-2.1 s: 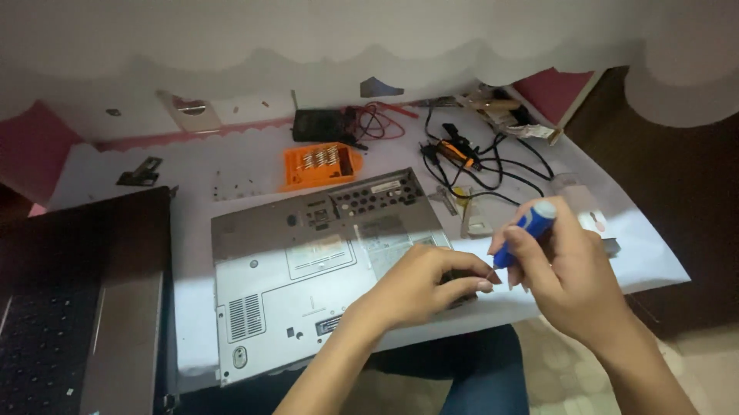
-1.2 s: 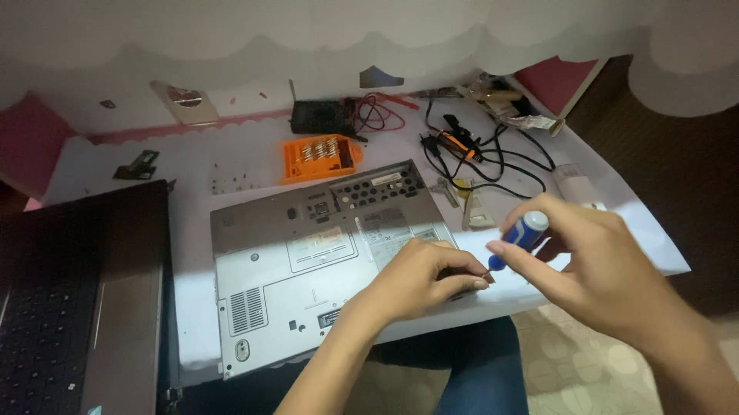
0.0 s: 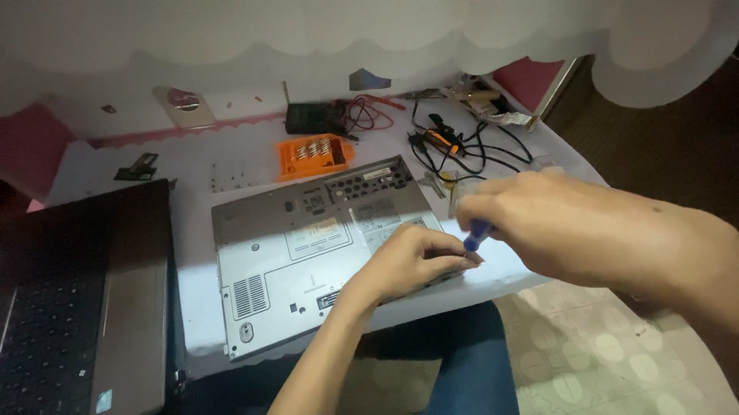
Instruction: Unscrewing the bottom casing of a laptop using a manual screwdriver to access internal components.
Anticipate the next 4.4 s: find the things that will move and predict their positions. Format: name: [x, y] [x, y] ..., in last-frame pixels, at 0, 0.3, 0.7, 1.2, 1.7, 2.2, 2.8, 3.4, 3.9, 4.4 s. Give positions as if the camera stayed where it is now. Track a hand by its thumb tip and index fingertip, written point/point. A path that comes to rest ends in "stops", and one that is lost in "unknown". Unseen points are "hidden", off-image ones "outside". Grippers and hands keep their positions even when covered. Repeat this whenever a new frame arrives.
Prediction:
blue-handled screwdriver: [477, 234] [474, 245] [485, 228] [488, 230] [487, 229] [488, 227] [515, 216] [544, 189] [505, 213] [507, 212]
left hand: [473, 267]/[480, 261] [482, 273]/[474, 266] [477, 263]/[479, 261] [476, 258]/[481, 257] [478, 258]/[484, 251] [481, 263]/[477, 261] [481, 271]/[480, 245] [446, 237]/[445, 225] [226, 155]/[220, 150] [228, 164]/[232, 164]
right hand: [503, 232]/[484, 245] [463, 232]/[500, 228] [486, 245]/[482, 235] [484, 244]/[483, 234] [482, 243]/[480, 234] [474, 252]/[469, 228] [497, 231]/[496, 230] [520, 195]/[513, 196] [504, 208]/[494, 213] [504, 207]/[496, 211]

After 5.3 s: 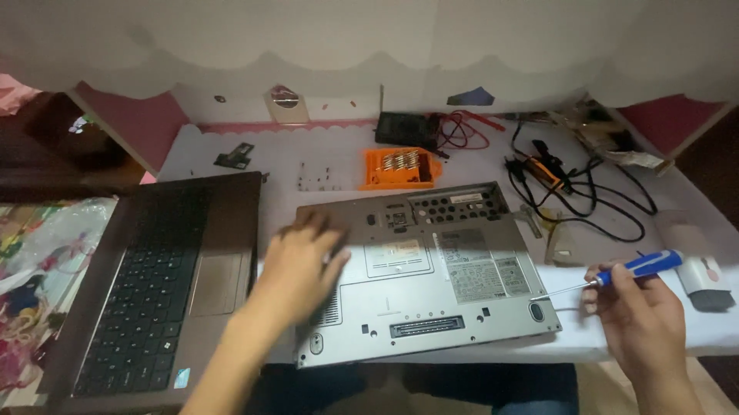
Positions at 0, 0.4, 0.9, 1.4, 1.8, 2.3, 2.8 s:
blue-handled screwdriver: [621, 273] [621, 281] [637, 276] [653, 263] [640, 262] [653, 325] [558, 363]
silver laptop: [418, 271] [417, 269] [419, 263] [420, 255] [421, 259] [422, 268] [440, 294]
left hand: [349, 256]/[343, 236] [387, 282]/[376, 245] [391, 287]/[381, 248] [391, 288]/[384, 244] [386, 286]/[356, 236] [312, 225]/[309, 215] [318, 264]/[307, 249]
right hand: [617, 268]/[603, 270] [616, 277]/[606, 273] [634, 270]/[628, 268] [651, 263]/[630, 269] [618, 267]/[622, 287] [619, 324]/[609, 350] [532, 368]/[511, 369]

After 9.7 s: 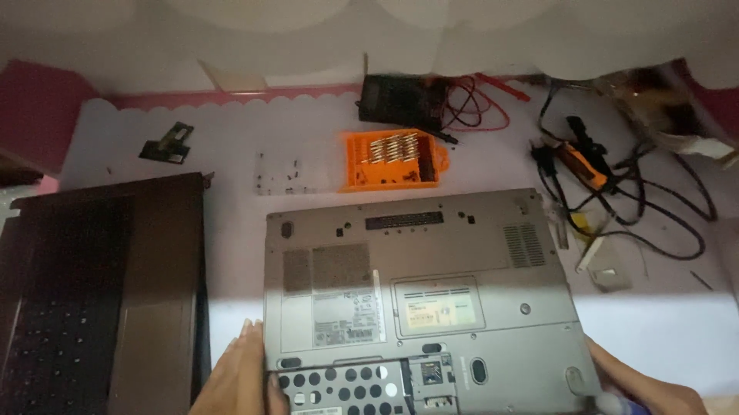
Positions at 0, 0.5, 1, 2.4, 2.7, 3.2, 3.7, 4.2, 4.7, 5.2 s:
blue-handled screwdriver: [618, 406] hidden hidden [496, 280] [470, 322] [481, 362] [483, 369] [492, 334] [492, 327] [355, 235]
left hand: [269, 381]/[258, 321] [273, 386]/[264, 336] [296, 399]/[261, 337] [454, 314]/[475, 299] [455, 327]/[475, 320] [472, 336]/[452, 339] [475, 341]/[469, 335] [473, 336]/[464, 326] [463, 329]/[462, 321] [426, 270]/[423, 248]

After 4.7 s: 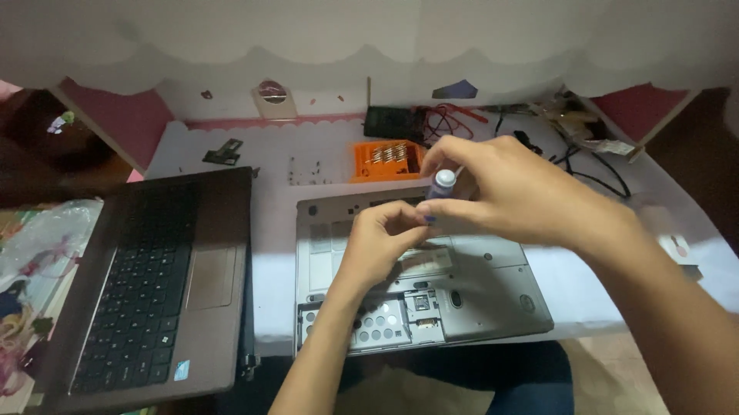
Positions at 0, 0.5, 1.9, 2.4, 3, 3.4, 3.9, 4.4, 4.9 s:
blue-handled screwdriver: [439, 194] [366, 176] [351, 170] [352, 168] [349, 175] [346, 174] [343, 175] [239, 216] [262, 225]
small gray memory cover with label: [426, 259] [422, 255] [447, 273] [443, 242] [442, 241] hidden hidden hidden hidden
tiny screw: hidden hidden [402, 216] [405, 214] [409, 211] [407, 209] [407, 207] [396, 201] hidden
left hand: [432, 227]/[432, 225] [409, 195]/[408, 186] [373, 181]/[375, 183] [376, 183]/[376, 185] [375, 179]/[377, 180] [378, 181]/[379, 180] [372, 181]/[374, 178] [281, 202]/[285, 200] [301, 219]/[305, 216]
right hand: [427, 219]/[423, 184] [440, 240]/[442, 232] [449, 277]/[461, 276] [455, 250]/[454, 237] [448, 224]/[459, 207] [409, 215]/[407, 206] [408, 222]/[405, 207] [402, 208]/[397, 198] [330, 160]/[328, 162]

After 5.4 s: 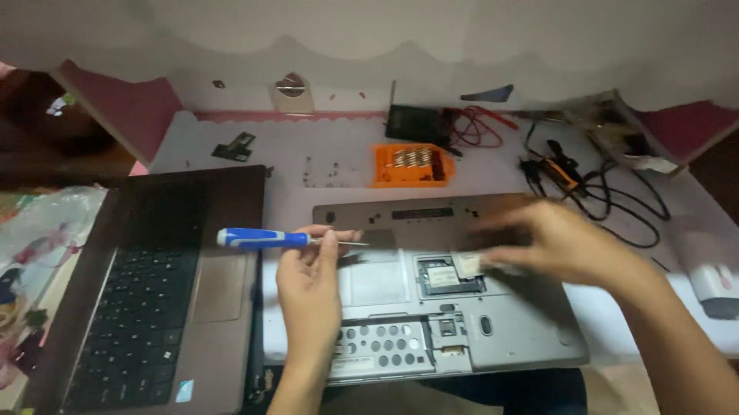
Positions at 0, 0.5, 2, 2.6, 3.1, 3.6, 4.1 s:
blue-handled screwdriver: [283, 240] [289, 243] [293, 238] [300, 236] [297, 243] [295, 299] [300, 367]
silver laptop: [439, 284] [439, 284] [439, 284] [440, 288] [440, 286] [441, 329] [443, 336]
small gray memory cover with label: [473, 264] [497, 263] [501, 164] stops
left hand: [329, 235]/[333, 231] [334, 239]/[338, 234] [333, 238]/[339, 234] [337, 235]/[346, 234] [336, 242]/[345, 241] [339, 299]/[350, 293] [359, 332]/[370, 334]
right hand: [481, 258]/[472, 229] [497, 285]/[493, 242] [526, 155]/[526, 138] [553, 316]/[561, 273] [560, 325]/[551, 283] [577, 382]/[564, 345] [562, 399]/[572, 340]

